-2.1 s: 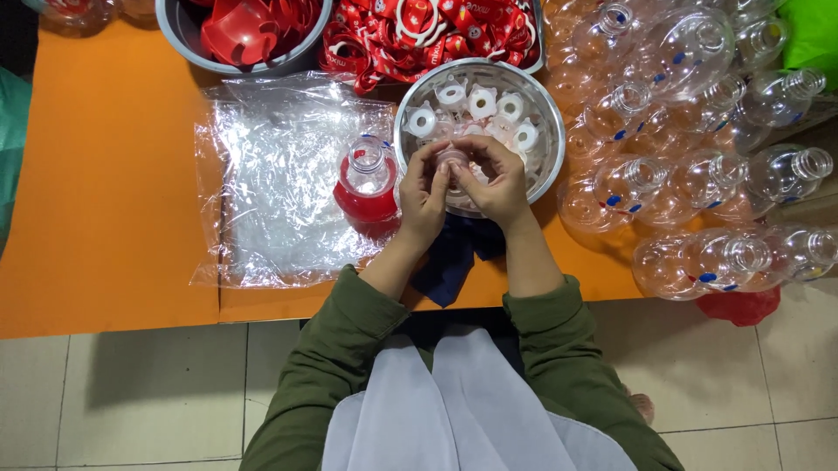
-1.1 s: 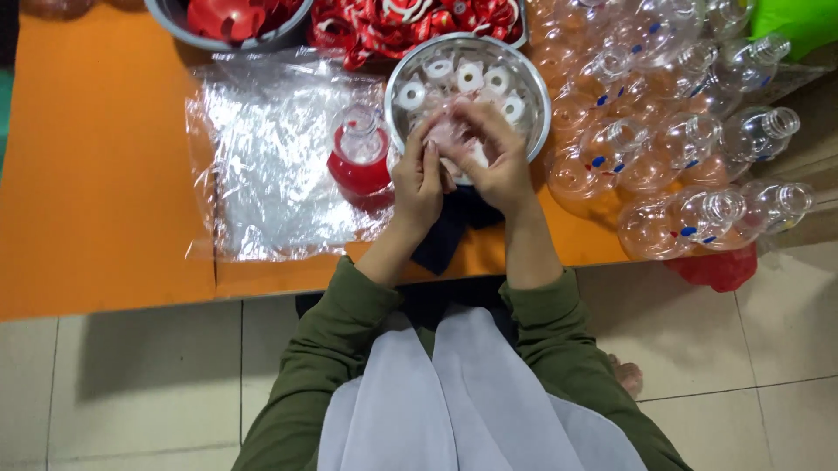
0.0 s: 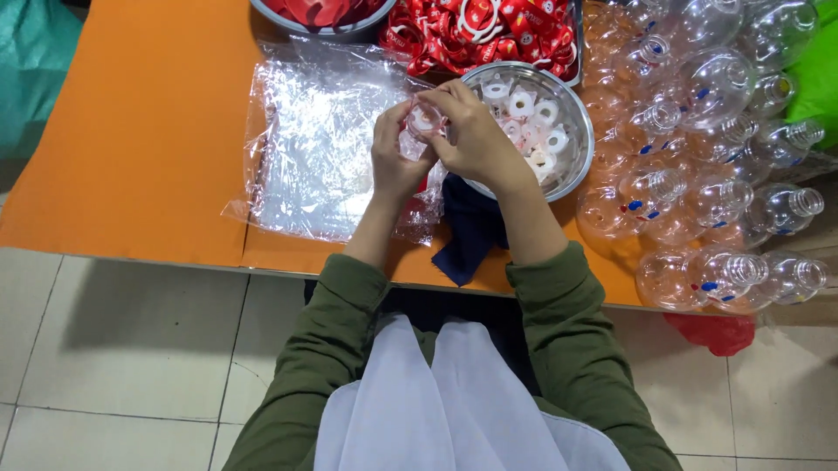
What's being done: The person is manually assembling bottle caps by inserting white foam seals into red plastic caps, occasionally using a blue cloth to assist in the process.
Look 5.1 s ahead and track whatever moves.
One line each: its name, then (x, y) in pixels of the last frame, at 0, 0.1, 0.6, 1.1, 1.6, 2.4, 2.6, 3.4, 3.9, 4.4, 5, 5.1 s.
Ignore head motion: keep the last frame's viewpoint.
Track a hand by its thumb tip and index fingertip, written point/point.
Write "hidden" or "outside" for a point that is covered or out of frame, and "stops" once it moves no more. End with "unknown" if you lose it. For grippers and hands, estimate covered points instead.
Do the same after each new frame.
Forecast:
left hand: (437, 137)/(415, 104) (438, 136)/(415, 108) (440, 135)/(403, 98) (439, 133)/(412, 107) (435, 130)/(407, 107) (438, 137)/(404, 113) (432, 134)/(405, 117) (434, 130)/(406, 114) (426, 130)/(404, 105) (435, 136)/(406, 113) stops
right hand: (423, 132)/(414, 99) (411, 138)/(426, 105) (412, 133)/(433, 77) (404, 135)/(428, 85) (395, 130)/(429, 85) (399, 135)/(430, 91) (399, 135)/(433, 93) (395, 133)/(430, 89) (404, 137)/(434, 101) (405, 143)/(437, 103) (396, 137)/(425, 95) (396, 135)/(430, 103)

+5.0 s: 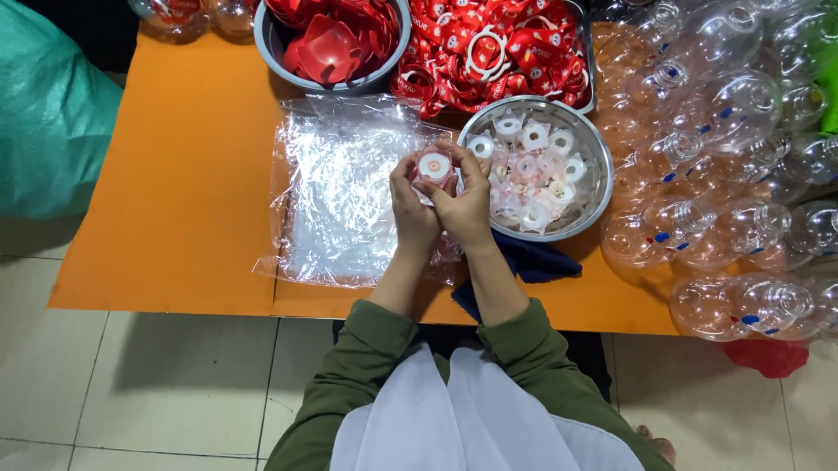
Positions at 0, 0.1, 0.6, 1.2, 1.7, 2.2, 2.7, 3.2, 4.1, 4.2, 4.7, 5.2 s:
clear plastic cap with white seal: (435, 166) (435, 165) (435, 166) (435, 171) (435, 171) (435, 171) (436, 173) (459, 164) (518, 204) (532, 203) (558, 155) (548, 153)
left hand: (454, 180)/(412, 159) (454, 179)/(416, 158) (454, 179)/(415, 157) (457, 182)/(420, 158) (458, 184)/(420, 160) (456, 183)/(417, 160) (455, 182)/(421, 163) (455, 182)/(424, 159) (517, 224)/(504, 207) (524, 221)/(511, 209) (556, 170)/(542, 151) (545, 158)/(538, 137)
right hand: (410, 183)/(437, 141) (410, 181)/(442, 147) (411, 183)/(444, 149) (420, 184)/(463, 140) (415, 187)/(464, 140) (418, 187)/(458, 137) (418, 188)/(461, 141) (447, 175)/(479, 140) (513, 223)/(520, 225) (526, 224)/(533, 222) (560, 159)/(569, 143) (553, 157)/(560, 133)

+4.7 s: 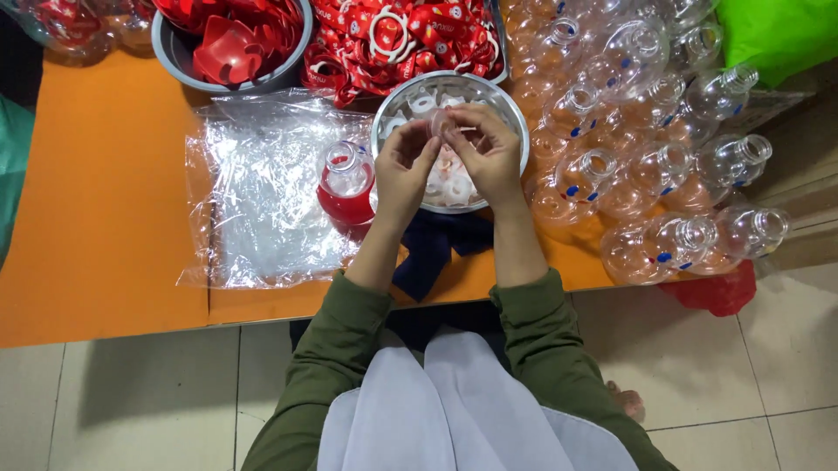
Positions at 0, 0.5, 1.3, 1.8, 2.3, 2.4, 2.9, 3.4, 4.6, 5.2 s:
clear plastic cap with white seal: (443, 124) (442, 125) (424, 137) (437, 145) (438, 131) (440, 131) (440, 143) (442, 140) (432, 140) (431, 145)
dark blue cloth: (436, 247) (436, 247) (436, 247) (436, 247) (436, 247) (436, 247) (436, 247) (436, 247) (447, 235) (453, 205)
left hand: (444, 140)/(429, 123) (441, 130)/(432, 111) (418, 140)/(418, 119) (438, 141)/(434, 118) (433, 142)/(421, 107) (435, 143)/(423, 109) (437, 145)/(429, 122) (437, 147)/(432, 115) (438, 153)/(401, 116) (435, 156)/(405, 121)
right hand: (445, 128)/(449, 112) (447, 128)/(448, 104) (446, 134)/(440, 117) (446, 138)/(448, 129) (500, 109)/(502, 105) (504, 110)/(497, 107) (472, 138)/(480, 122) (441, 151)/(457, 141) (425, 257)/(443, 218) (448, 172)/(448, 169)

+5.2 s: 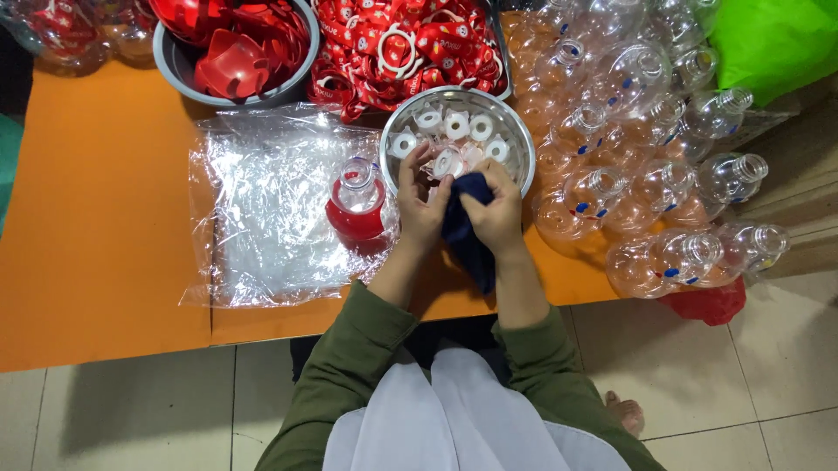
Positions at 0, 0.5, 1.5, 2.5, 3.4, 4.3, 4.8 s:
clear plastic cap with white seal: (446, 165) (441, 157) (435, 162) (427, 168) stops
dark blue cloth: (466, 225) (463, 199) (460, 215) stops
left hand: (450, 176)/(420, 141) (436, 170)/(437, 147) (427, 176)/(440, 160) (422, 172)/(420, 162) (422, 169)/(409, 136) (420, 171)/(412, 138) (426, 172)/(425, 152)
right hand: (461, 191)/(461, 189) (474, 152)/(474, 149) (448, 170)/(437, 178) stops

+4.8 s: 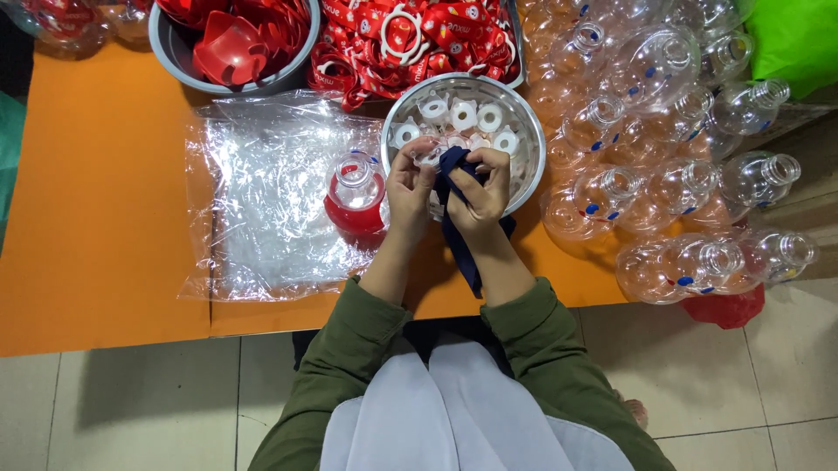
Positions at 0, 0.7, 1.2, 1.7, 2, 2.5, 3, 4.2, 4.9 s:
clear plastic cap with white seal: (429, 157) (431, 157) (434, 156) (433, 155) (441, 162) (430, 163) (434, 159) (443, 154) (448, 152)
dark blue cloth: (454, 218) (453, 218) (453, 218) (454, 217) (455, 216) (455, 217) (470, 219) (471, 222) (471, 213)
left hand: (427, 168)/(428, 145) (429, 168)/(422, 129) (428, 168)/(421, 135) (432, 168)/(420, 130) (428, 177)/(419, 133) (429, 170)/(419, 119) (428, 172)/(427, 143) (432, 166)/(433, 134) (435, 169)/(422, 132)
right hand: (456, 165)/(443, 174) (457, 161)/(445, 168) (460, 157)/(448, 169) (461, 158)/(447, 168) (469, 154)/(455, 161) (461, 161)/(450, 169) (461, 162)/(450, 174) (464, 152)/(450, 149) (482, 167)/(471, 169)

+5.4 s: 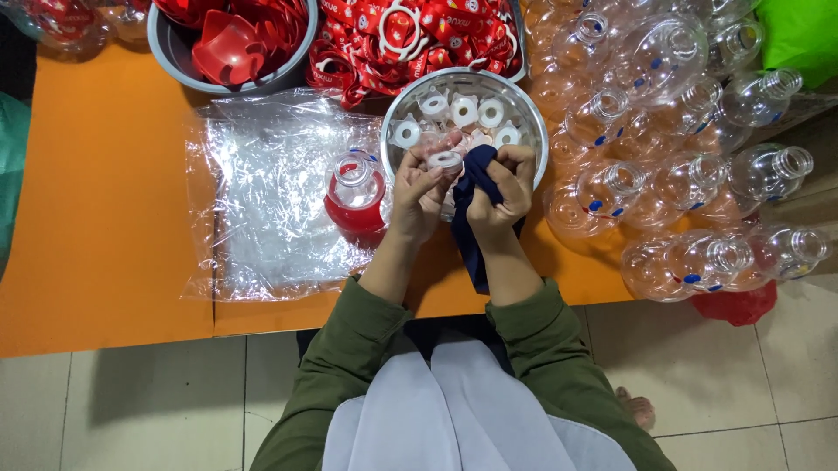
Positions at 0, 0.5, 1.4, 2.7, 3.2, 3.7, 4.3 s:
clear plastic cap with white seal: (444, 162) (431, 157) (436, 157) (435, 157) (435, 158) (426, 156) (428, 154)
dark blue cloth: (467, 212) (464, 222) (461, 233) (463, 239) (466, 239) (485, 249) (451, 264)
left hand: (438, 168)/(434, 150) (418, 157)/(429, 154) (417, 171)/(426, 158) (434, 172)/(413, 137) (424, 173)/(417, 139) (409, 162)/(417, 138) (420, 164)/(421, 132)
right hand: (484, 163)/(472, 159) (459, 158)/(446, 170) (451, 161)/(440, 173) (454, 168)/(443, 164) (470, 218)/(455, 215) (424, 247)/(428, 227) (455, 248)/(436, 230)

